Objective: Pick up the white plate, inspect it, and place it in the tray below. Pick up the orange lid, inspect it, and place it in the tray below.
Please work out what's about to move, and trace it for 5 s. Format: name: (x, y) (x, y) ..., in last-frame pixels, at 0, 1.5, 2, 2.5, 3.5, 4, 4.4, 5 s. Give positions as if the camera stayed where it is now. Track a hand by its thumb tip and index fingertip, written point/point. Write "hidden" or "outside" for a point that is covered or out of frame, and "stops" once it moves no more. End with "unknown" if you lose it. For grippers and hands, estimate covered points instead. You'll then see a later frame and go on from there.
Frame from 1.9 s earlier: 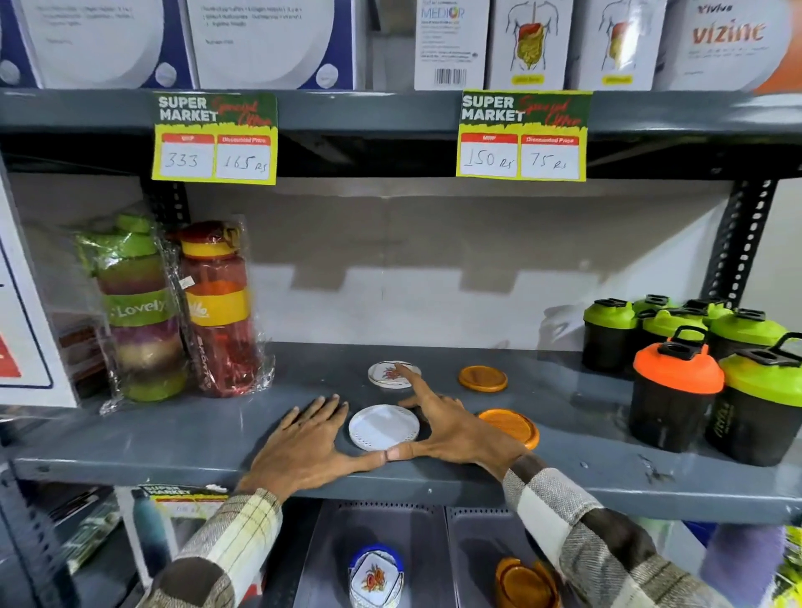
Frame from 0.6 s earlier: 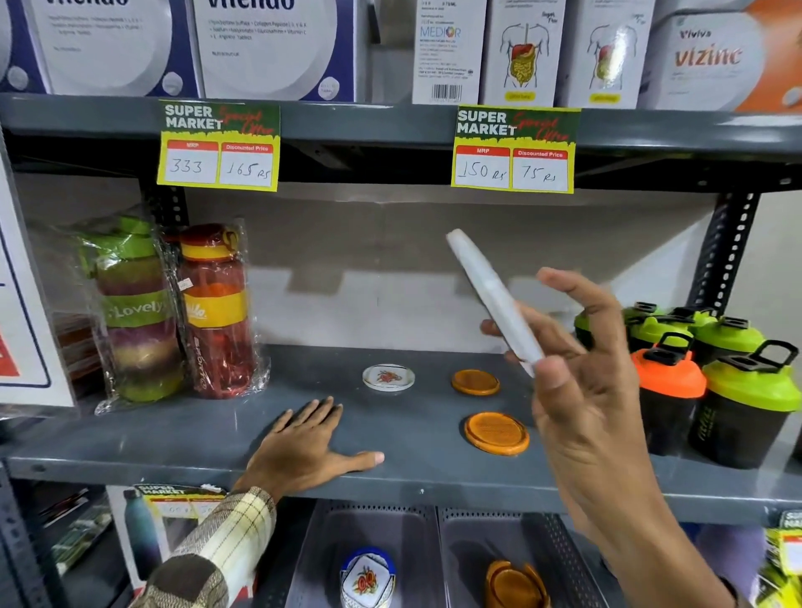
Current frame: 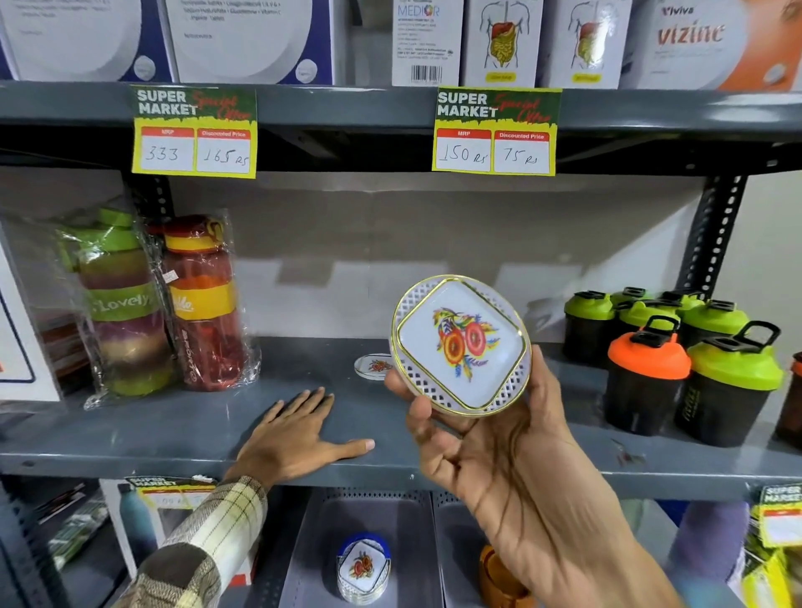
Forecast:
white floral plate: (460, 345) (373, 589) (364, 577) (364, 562) stops
round orange lid: (488, 416) (488, 416) (488, 416) (488, 416) (488, 416) (488, 416) (480, 412) (503, 395)
right hand: (531, 341)/(397, 349) (377, 596)/(386, 590) outside/(373, 588) outside/(383, 517) (352, 581)/(360, 490) (433, 472)/(440, 422) (458, 416)/(498, 371) (470, 434)/(534, 333)

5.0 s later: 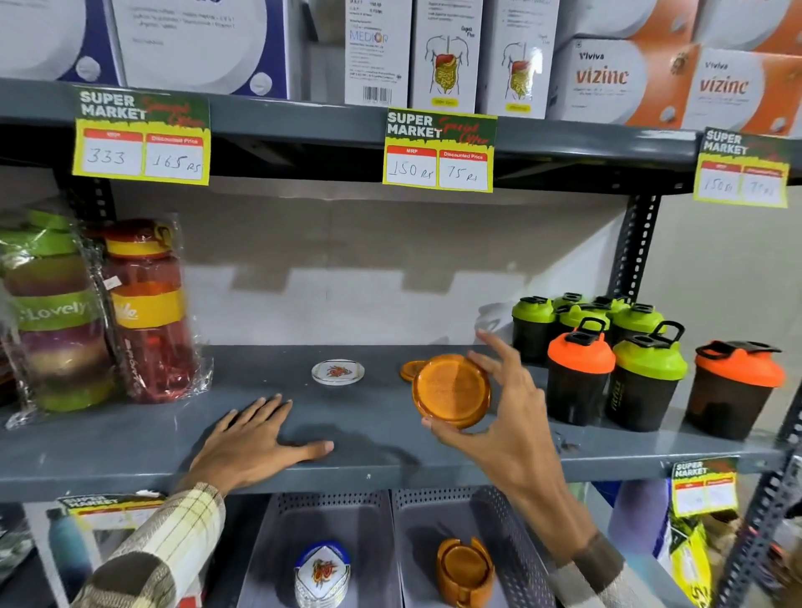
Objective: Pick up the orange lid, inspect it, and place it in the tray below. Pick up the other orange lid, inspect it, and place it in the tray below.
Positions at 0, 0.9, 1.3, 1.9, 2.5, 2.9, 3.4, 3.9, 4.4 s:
round orange lid: (451, 391) (472, 449) (464, 557) (456, 547) (452, 546) (450, 546) (460, 547) stops
right hand: (421, 429)/(477, 332) (439, 512)/(505, 381) (444, 606)/(472, 527) (442, 575)/(469, 531) (446, 571)/(471, 530) (444, 572)/(466, 530) (456, 544)/(464, 496) (424, 418)/(443, 381) (406, 377)/(435, 338)

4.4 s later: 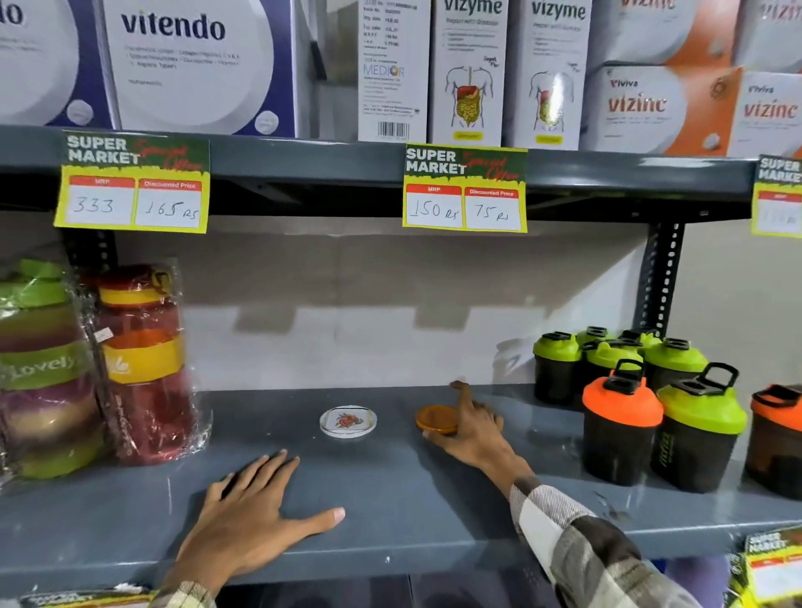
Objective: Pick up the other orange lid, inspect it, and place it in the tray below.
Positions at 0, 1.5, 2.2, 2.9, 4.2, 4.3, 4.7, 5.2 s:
round orange lid: (436, 420) (470, 345) (495, 347) outside outside stops
right hand: (424, 430)/(454, 383) (460, 413)/(585, 320) (480, 433)/(633, 334) outside outside outside outside/(535, 600) (507, 512)/(531, 467)

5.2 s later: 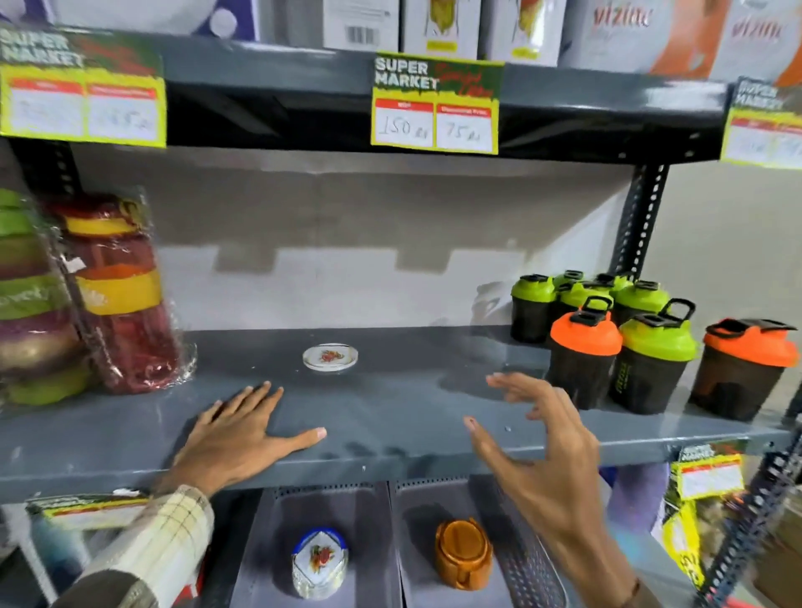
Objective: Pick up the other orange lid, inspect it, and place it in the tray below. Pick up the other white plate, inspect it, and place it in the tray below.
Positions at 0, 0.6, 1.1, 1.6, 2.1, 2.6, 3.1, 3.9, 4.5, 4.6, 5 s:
white floral plate: (330, 356) (330, 356) (328, 356) (325, 326) (330, 266) (392, 256) (369, 313) (322, 582) (315, 579) (315, 574) (317, 559)
right hand: (469, 423)/(493, 384) (342, 353)/(364, 316) (309, 367)/(340, 328) (308, 348)/(349, 297) (306, 330)/(379, 215) (357, 355)/(456, 205) (343, 399)/(438, 264) outside/(327, 560) (297, 605)/(322, 576) (299, 602)/(324, 577) outside/(322, 517)

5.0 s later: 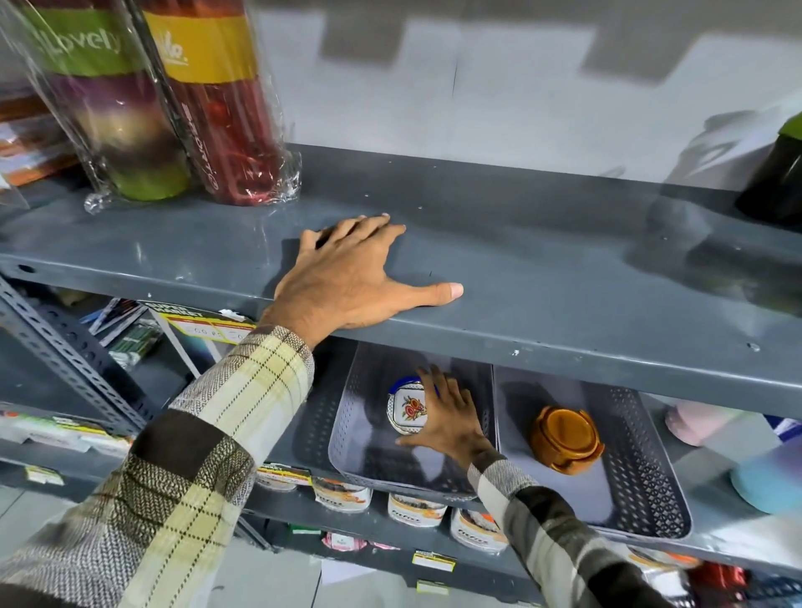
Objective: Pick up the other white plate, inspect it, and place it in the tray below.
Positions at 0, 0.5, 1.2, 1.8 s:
right hand: (397, 446)/(422, 370) (401, 435)/(408, 377) (490, 424)/(506, 361) (560, 473)/(555, 406)

